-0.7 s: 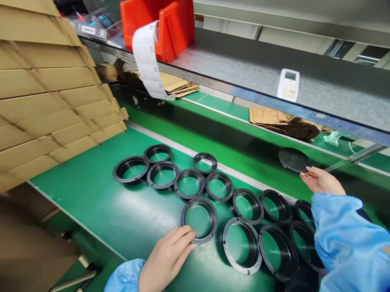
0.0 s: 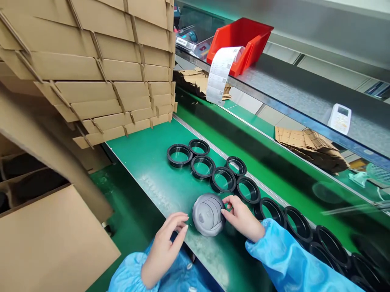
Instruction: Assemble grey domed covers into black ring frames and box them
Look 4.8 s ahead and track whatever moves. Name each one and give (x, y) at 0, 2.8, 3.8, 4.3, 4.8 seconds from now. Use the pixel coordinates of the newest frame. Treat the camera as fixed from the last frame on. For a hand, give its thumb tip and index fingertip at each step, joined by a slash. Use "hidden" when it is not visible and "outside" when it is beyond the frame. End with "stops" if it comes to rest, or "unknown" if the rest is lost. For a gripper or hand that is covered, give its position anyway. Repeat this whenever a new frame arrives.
black ring frame: (203, 167) (203, 167) (203, 167) (203, 167) (195, 176)
right hand: (221, 210)/(223, 204) (153, 224)/(139, 207) unknown

